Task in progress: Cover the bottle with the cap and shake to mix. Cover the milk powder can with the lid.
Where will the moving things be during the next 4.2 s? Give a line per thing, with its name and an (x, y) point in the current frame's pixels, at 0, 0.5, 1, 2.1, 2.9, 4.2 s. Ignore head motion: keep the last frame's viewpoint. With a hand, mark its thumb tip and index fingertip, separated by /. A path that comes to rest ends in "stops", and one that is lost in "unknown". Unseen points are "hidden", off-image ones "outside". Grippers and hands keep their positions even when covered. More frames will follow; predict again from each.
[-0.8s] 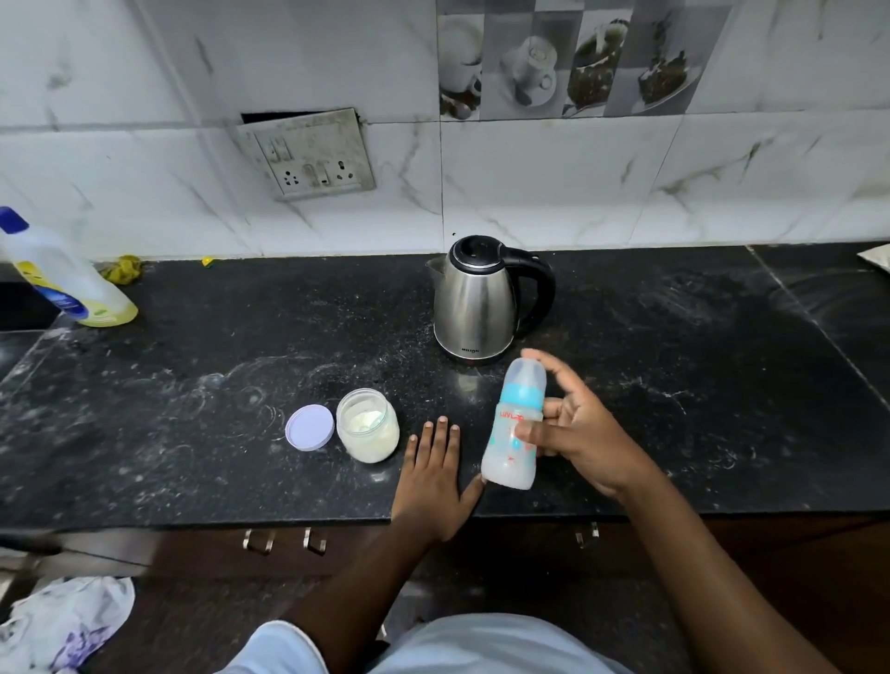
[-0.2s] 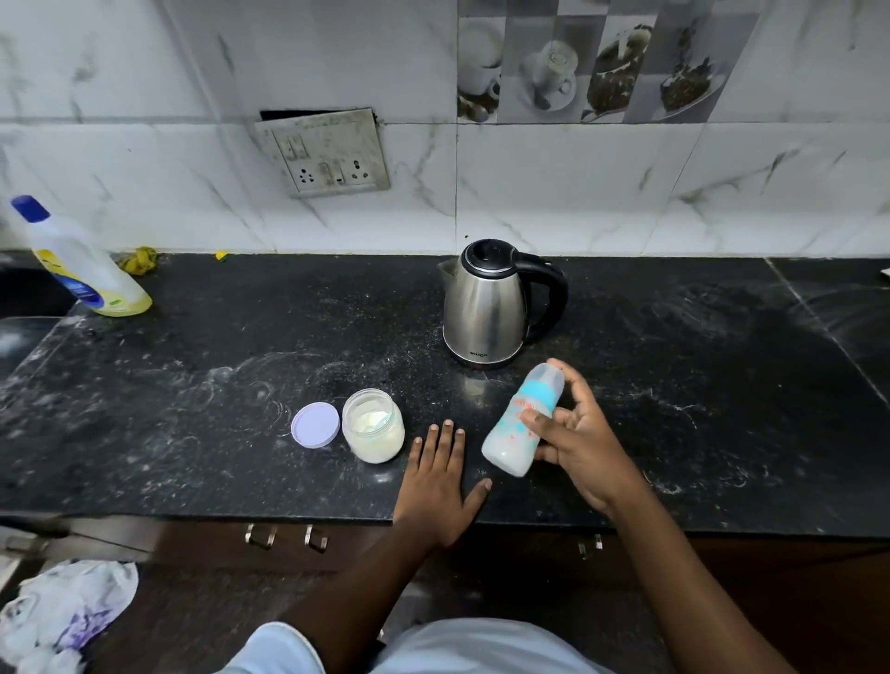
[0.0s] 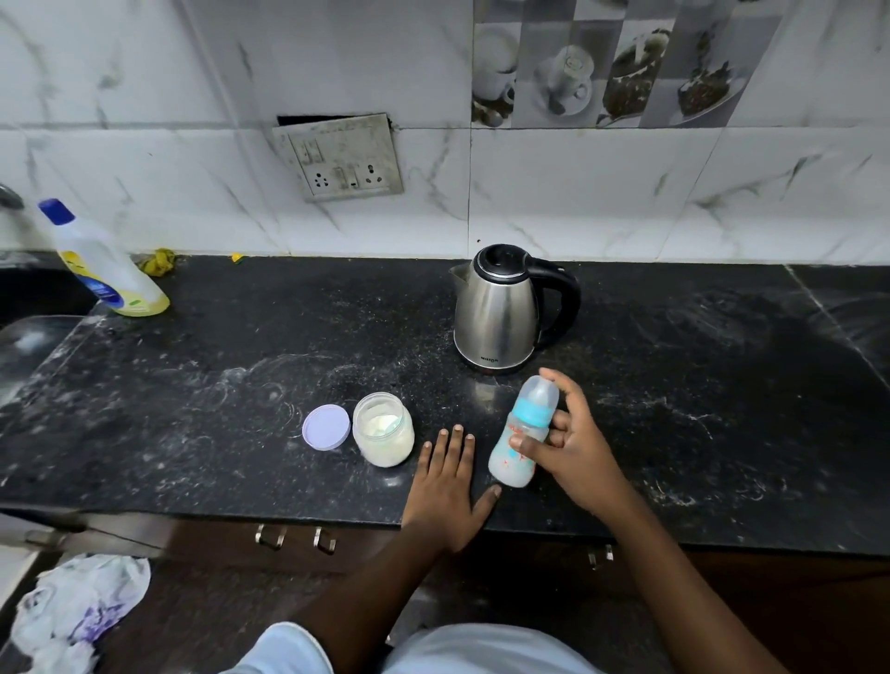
round lavender lid: (325, 427) (325, 427) (325, 427) (374, 378) (381, 417) (377, 415)
left hand: (495, 487)/(467, 434) (495, 487)/(467, 435) (497, 473)/(495, 434) (369, 412)/(344, 329) (400, 451)/(375, 400) (398, 452)/(375, 402)
right hand: (514, 443)/(540, 376) (505, 440)/(533, 385) (537, 421)/(559, 386) (363, 377)/(365, 341) (368, 448)/(343, 402) (345, 417)/(379, 376)

